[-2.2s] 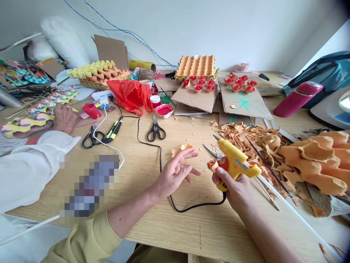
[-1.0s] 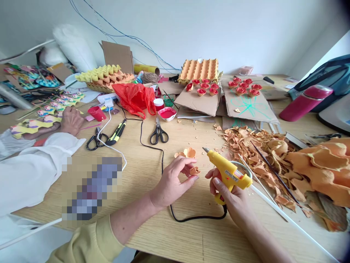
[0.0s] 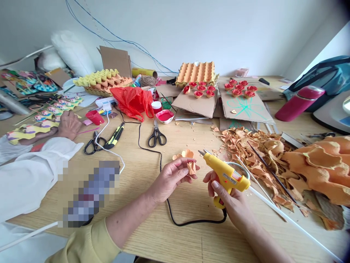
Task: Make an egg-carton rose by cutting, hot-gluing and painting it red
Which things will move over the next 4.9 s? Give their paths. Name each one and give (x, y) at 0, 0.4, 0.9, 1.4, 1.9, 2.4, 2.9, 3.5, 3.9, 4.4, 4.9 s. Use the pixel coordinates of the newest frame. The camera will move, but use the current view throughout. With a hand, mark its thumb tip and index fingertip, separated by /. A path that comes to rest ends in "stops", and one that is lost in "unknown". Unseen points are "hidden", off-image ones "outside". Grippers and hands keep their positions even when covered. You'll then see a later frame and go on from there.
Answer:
yellow hot glue gun: (225, 174) (224, 175) (225, 174) (226, 183) (224, 184) (225, 182) (226, 180) (223, 184) (222, 185) stops
small rolled orange egg-carton bud: (191, 168) (187, 168) (189, 165) (187, 163) (185, 163) (184, 161) (182, 159) (185, 163) stops
left hand: (190, 168)/(195, 162) (195, 173)/(191, 162) (190, 168)/(195, 158) (189, 165)/(189, 159) (190, 171)/(189, 162) (186, 166)/(187, 157) (183, 160)/(187, 152) (184, 164)/(190, 157) (186, 165)/(192, 158) (187, 169)/(192, 160) (186, 170)/(192, 161)
right hand: (211, 180)/(209, 184) (212, 181)/(208, 184) (213, 180)/(209, 182) (217, 189)/(214, 197) (215, 192)/(212, 203) (216, 191)/(213, 200) (218, 188)/(214, 198) (215, 191)/(210, 202) (215, 193)/(210, 202) (214, 195)/(213, 204) (213, 196)/(213, 202)

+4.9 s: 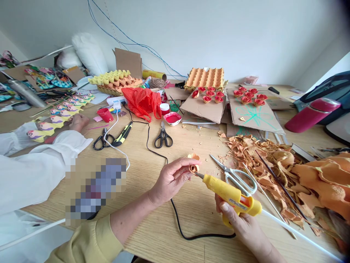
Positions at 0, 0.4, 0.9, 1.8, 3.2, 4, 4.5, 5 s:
yellow hot glue gun: (230, 195) (231, 196) (231, 196) (251, 181) (228, 179) stops
small rolled orange egg-carton bud: (194, 169) (194, 169) (193, 169) (190, 167) (203, 184) stops
left hand: (194, 173)/(200, 165) (194, 174)/(200, 164) (192, 175)/(199, 163) (192, 171)/(194, 166) (206, 188)/(202, 182) (205, 185)/(204, 186) stops
right hand: (219, 203)/(219, 209) (219, 203)/(217, 207) (219, 203)/(218, 207) (238, 181)/(232, 182) (206, 189)/(209, 181) (206, 188)/(210, 184) (206, 190)/(209, 186) (207, 188)/(211, 183)

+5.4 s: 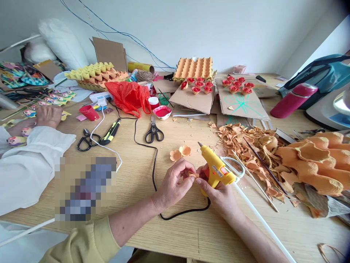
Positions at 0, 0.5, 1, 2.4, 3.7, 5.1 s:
yellow hot glue gun: (216, 167) (217, 166) (217, 169) hidden (236, 168) (222, 165)
left hand: (194, 176)/(195, 176) (194, 176)/(195, 175) (191, 179)/(195, 174) (193, 177)/(198, 167) (194, 176)/(205, 173) (195, 177)/(198, 176)

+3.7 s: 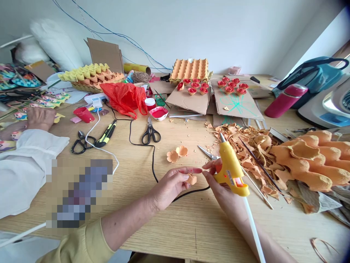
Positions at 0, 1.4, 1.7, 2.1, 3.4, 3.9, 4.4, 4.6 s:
yellow hot glue gun: (231, 167) (218, 164) (220, 166) (220, 168) (216, 164) (209, 166) (210, 166) (212, 166)
small rolled orange egg-carton bud: (191, 180) (193, 176) (191, 177) (192, 177) (192, 175) (198, 176) (193, 174) (188, 167)
left hand: (191, 177)/(201, 173) (191, 177)/(194, 177) (189, 178)/(194, 177) (189, 179)/(194, 178) (191, 177)/(192, 175) (193, 179)/(196, 173) (195, 178)/(195, 172) (191, 171)/(189, 164)
right hand: (205, 169)/(209, 168) (196, 178)/(202, 169) (197, 178)/(204, 168) (195, 178)/(204, 169) (195, 175)/(199, 170) (202, 172)/(199, 170) (202, 172)/(198, 172) (204, 169)/(200, 169)

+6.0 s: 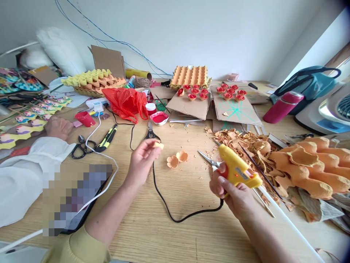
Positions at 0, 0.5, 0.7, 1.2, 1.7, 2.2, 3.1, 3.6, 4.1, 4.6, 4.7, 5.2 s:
yellow hot glue gun: (237, 168) (235, 168) (231, 169) (229, 170) (229, 169) (228, 168) (228, 170) (229, 170) (224, 170) (222, 169) (222, 169) (224, 171)
small rolled orange egg-carton bud: (159, 145) (164, 156) stops
orange egg-carton petal cup: (173, 161) (173, 161) (173, 161) (173, 161) (173, 163) (179, 176) stops
orange egg-carton petal cup: (182, 156) (182, 156) (182, 156) (182, 156) (182, 156) (182, 156) (182, 158) (165, 175) (168, 180) stops
left hand: (161, 148)/(159, 144) (165, 158)/(166, 155) (166, 161)/(167, 157) (158, 159)/(165, 151) (177, 172)/(177, 156) (182, 183)/(182, 169) (181, 161)/(187, 152) (164, 179)/(168, 164) (166, 187)/(167, 171) (166, 187)/(166, 169) (166, 187)/(165, 168) (174, 186)/(174, 168)
right hand: (219, 176)/(221, 174) (221, 171)/(219, 169) (220, 174)/(216, 171) (221, 176)/(217, 173) (221, 175)/(216, 174) (220, 174)/(215, 171) (218, 176)/(214, 173) (218, 177)/(214, 173) (214, 175)/(212, 173) stops

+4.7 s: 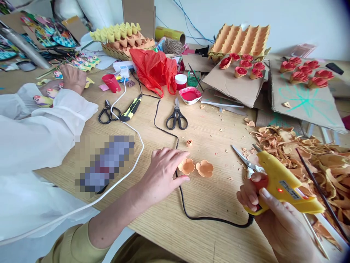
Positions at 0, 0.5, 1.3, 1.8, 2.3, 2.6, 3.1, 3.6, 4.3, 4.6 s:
yellow hot glue gun: (282, 184) (289, 189) (294, 193) (290, 191) (294, 193) (292, 191) (292, 191) (289, 190) (274, 183) (275, 183)
orange egg-carton petal cup: (205, 169) (205, 169) (205, 169) (205, 169) (206, 173) (205, 172) (206, 172) (217, 181) (227, 190) (225, 186)
orange egg-carton petal cup: (187, 167) (187, 167) (185, 165) (195, 164) (202, 169) (202, 168) (202, 169) (212, 177) (222, 187) (220, 181)
left hand: (188, 176)/(191, 156) (198, 179)/(202, 159) (196, 180)/(202, 153) (198, 175)/(204, 160) (207, 181)/(211, 164) (206, 180)/(212, 163) (210, 180)/(214, 165) (220, 193)/(228, 171) (232, 207)/(236, 182) (228, 199)/(232, 177)
right hand: (263, 188)/(258, 182) (268, 193)/(260, 185) (269, 197)/(261, 187) (266, 196)/(258, 186) (269, 200)/(261, 190) (269, 198)/(262, 188) (269, 196)/(259, 188) (255, 190)/(256, 185) (239, 185)/(248, 175) (242, 184)/(249, 176)

